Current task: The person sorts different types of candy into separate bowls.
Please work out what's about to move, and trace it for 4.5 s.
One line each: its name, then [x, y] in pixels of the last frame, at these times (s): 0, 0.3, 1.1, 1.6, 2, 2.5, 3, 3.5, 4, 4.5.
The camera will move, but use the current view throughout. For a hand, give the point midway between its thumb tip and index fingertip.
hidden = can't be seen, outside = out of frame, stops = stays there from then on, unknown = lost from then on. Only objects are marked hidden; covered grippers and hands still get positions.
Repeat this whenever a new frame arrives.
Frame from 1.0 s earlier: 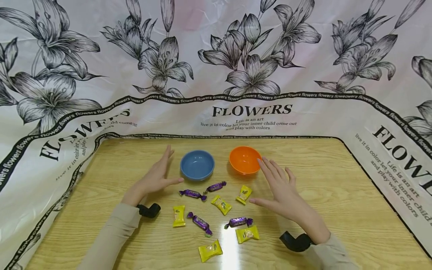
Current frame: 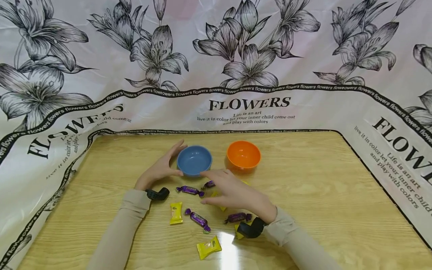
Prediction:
purple twist-wrapped candy: [190, 191] [190, 191] [189, 190] [189, 194] [189, 183] [191, 158] [192, 159] [193, 161] stops
right hand: [203, 186] [194, 190] [195, 192] [196, 193] [197, 182] [198, 158] [200, 158] [200, 160] [199, 159] [203, 165]

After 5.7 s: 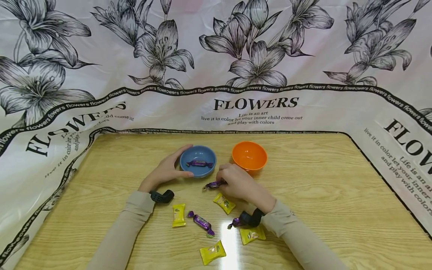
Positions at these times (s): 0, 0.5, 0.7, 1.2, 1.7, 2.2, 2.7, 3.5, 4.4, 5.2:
purple twist-wrapped candy: [214, 185] [206, 169] [198, 162] [195, 166] [195, 166] [199, 169] stops
purple twist-wrapped candy: [200, 222] [200, 222] [200, 222] [200, 222] [200, 222] [200, 222] [200, 222] [202, 220] [201, 185] [196, 159]
right hand: [225, 185] [215, 170] [207, 164] [203, 169] [203, 168] [204, 180] [209, 217] [214, 221] [211, 186] [204, 158]

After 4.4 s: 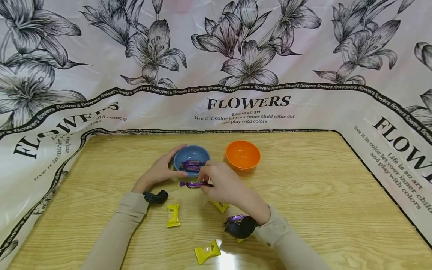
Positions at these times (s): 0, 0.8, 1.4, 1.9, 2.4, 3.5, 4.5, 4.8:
purple twist-wrapped candy: [194, 184] [190, 158] [190, 160] stops
purple twist-wrapped candy: [236, 220] [236, 220] [236, 220] [236, 220] [236, 220] [236, 219] [220, 194] [209, 176]
right hand: [205, 185] [198, 158] [200, 159] [210, 161] [228, 180] [246, 218] [231, 194] [220, 176]

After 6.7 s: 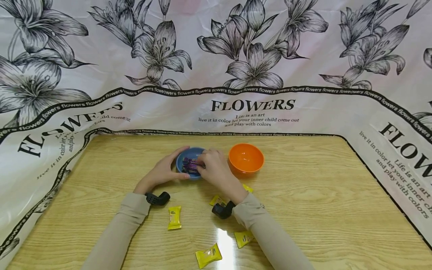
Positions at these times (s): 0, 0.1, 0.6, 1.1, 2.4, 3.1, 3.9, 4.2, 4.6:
yellow candy packet: [175, 218] [175, 218] [175, 218] [175, 218] [205, 229] [230, 178] [245, 156] [244, 159] [244, 160]
right hand: [200, 165] [198, 166] [180, 189] [178, 211] [216, 224] [239, 178] [250, 156] [249, 160] [249, 161]

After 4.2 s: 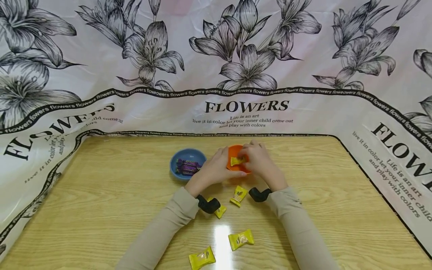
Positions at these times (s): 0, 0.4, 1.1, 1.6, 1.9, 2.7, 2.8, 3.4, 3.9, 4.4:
yellow candy packet: [219, 210] [219, 210] [219, 210] [219, 210] [219, 210] [221, 206] [221, 206] [227, 201] [244, 193] [241, 165]
right hand: [243, 161] [244, 162] [238, 159] [231, 188] [223, 205] [222, 207] [223, 208] [236, 203] [251, 196] [248, 168]

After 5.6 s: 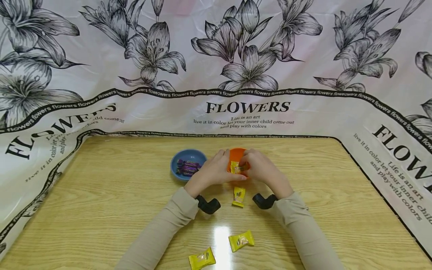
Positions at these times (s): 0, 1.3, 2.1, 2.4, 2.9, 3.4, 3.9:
yellow candy packet: [239, 197] [239, 197] [241, 205] [242, 207] [245, 208] [259, 198] [267, 169]
right hand: [244, 170] [244, 196] [242, 205] [242, 207] [242, 208] [256, 196] [266, 167]

